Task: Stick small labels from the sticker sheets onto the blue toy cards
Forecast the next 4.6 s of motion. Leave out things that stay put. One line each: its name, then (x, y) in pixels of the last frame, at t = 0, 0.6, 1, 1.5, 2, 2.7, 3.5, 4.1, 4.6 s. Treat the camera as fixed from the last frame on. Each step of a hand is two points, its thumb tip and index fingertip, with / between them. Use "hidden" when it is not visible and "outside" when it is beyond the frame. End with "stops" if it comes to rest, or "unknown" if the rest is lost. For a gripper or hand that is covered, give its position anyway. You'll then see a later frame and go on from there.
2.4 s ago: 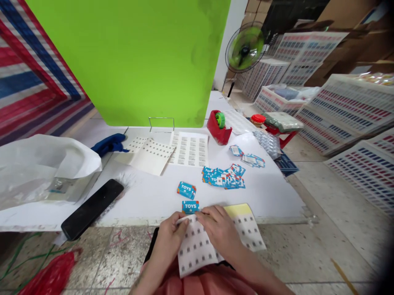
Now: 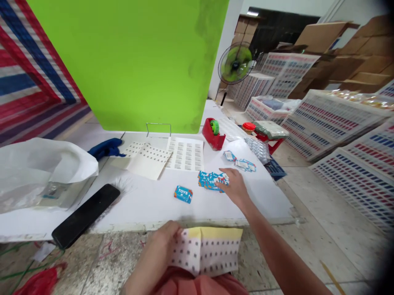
white sticker sheet with yellow strip: (206, 250) (207, 236) (211, 233) (206, 233) (205, 235) (208, 234) (222, 243) stops
blue TOYS card: hidden hidden hidden hidden hidden (187, 188) (201, 212) stops
left hand: (176, 235)/(180, 240) (183, 224)/(183, 224) (181, 220)/(184, 221) (177, 222)/(180, 225) (178, 222)/(181, 225) (181, 224)/(184, 232) (206, 238)/(208, 233) (210, 239)/(208, 233) (207, 235)/(208, 231)
right hand: (218, 181)/(218, 172) (200, 212)/(194, 210) (189, 219)/(182, 218) (188, 193)/(185, 181) (187, 189)/(184, 173) (192, 182)/(190, 166) (211, 200)/(209, 199) (207, 207)/(207, 211) (206, 208)/(206, 211)

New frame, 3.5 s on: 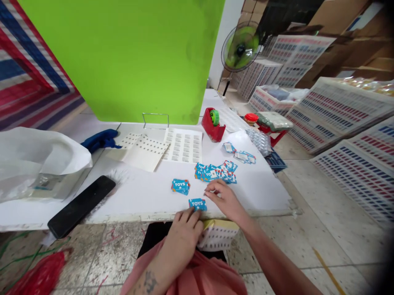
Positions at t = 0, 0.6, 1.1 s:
right hand: (207, 193)/(205, 192) (203, 199)/(202, 203) (202, 200)/(201, 203)

